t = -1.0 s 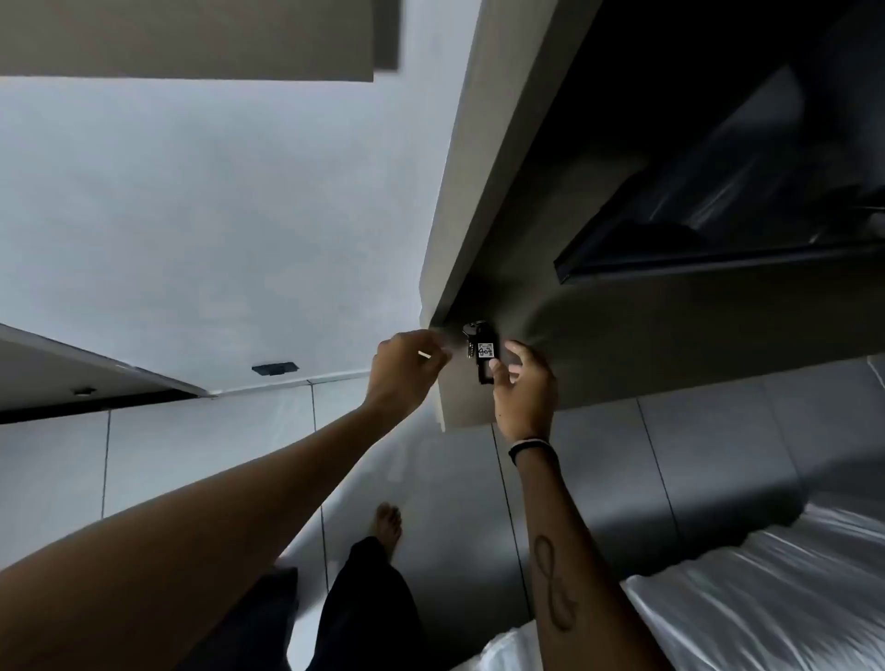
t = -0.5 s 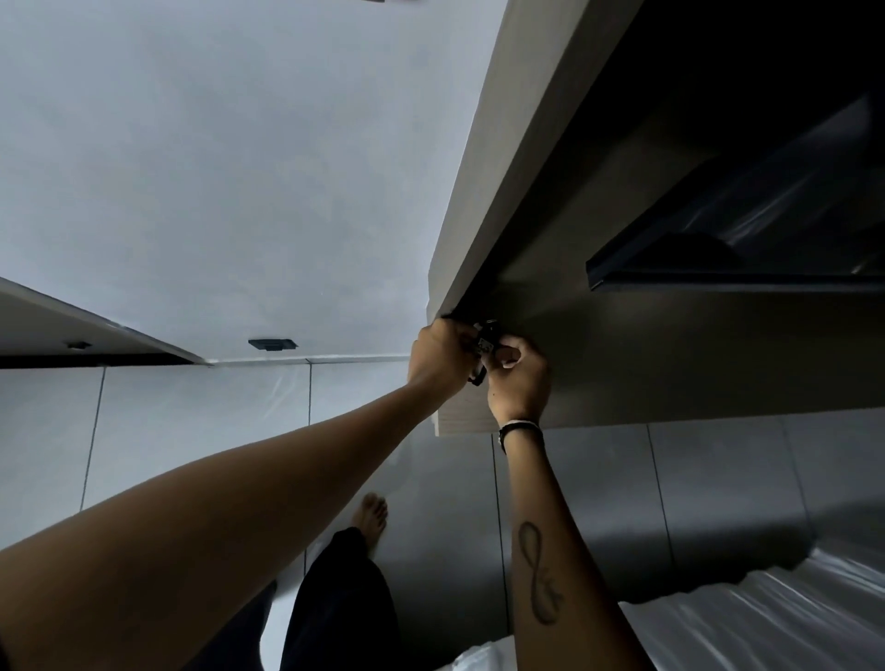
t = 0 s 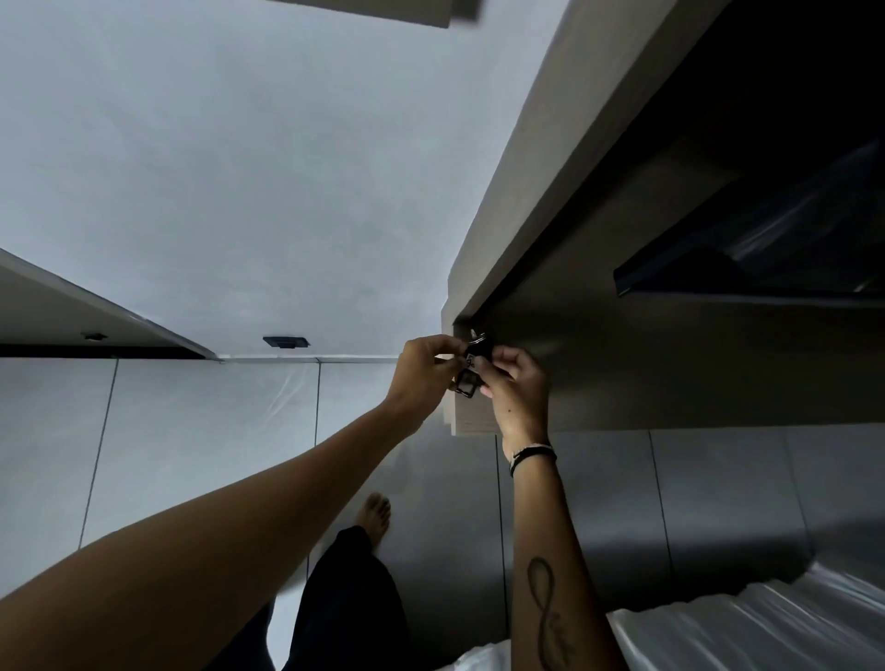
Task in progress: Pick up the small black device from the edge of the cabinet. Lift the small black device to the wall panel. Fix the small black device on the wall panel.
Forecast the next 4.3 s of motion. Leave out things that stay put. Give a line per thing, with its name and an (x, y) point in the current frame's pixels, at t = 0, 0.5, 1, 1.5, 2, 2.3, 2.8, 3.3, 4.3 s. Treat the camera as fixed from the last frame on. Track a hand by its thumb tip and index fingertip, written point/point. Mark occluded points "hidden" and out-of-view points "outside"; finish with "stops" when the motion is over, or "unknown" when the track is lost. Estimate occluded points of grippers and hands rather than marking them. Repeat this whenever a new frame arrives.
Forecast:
black key tag with white QR label and keys: (470, 367) (301, 335) outside hidden hidden hidden hidden hidden hidden
left hand: (458, 362)/(467, 360) (291, 339)/(292, 327) outside unknown
right hand: (478, 360)/(487, 357) (323, 324)/(319, 316) outside unknown

